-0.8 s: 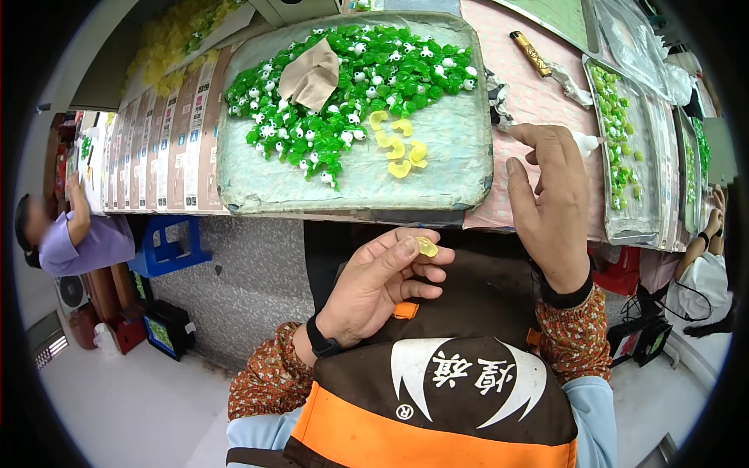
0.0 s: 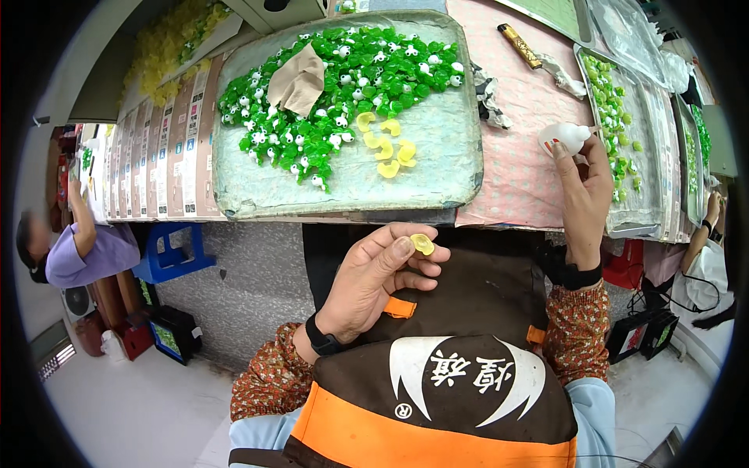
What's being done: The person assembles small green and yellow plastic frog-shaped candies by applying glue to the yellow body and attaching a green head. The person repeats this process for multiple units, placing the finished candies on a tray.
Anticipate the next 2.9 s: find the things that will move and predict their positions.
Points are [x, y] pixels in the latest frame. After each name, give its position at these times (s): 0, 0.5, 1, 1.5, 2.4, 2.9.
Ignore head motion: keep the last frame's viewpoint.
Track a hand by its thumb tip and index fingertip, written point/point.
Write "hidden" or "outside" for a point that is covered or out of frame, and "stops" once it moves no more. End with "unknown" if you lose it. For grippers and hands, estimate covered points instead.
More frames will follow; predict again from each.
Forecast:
yellow plastic body piece: [423, 243] [412, 238] [411, 243] [411, 244] [416, 236] [409, 212]
white glue bottle: [564, 138] [510, 253] [485, 277] [487, 279] [575, 151] [578, 133]
left hand: [403, 236]/[427, 232] [395, 231]/[418, 227] [397, 237]/[418, 231] [396, 238]/[416, 230] [392, 227]/[427, 224] [385, 208]/[413, 195]
right hand: [558, 147]/[569, 132] [496, 277]/[498, 225] [472, 292]/[478, 248] [471, 292]/[481, 251] [568, 159]/[582, 137] [598, 160]/[627, 147]

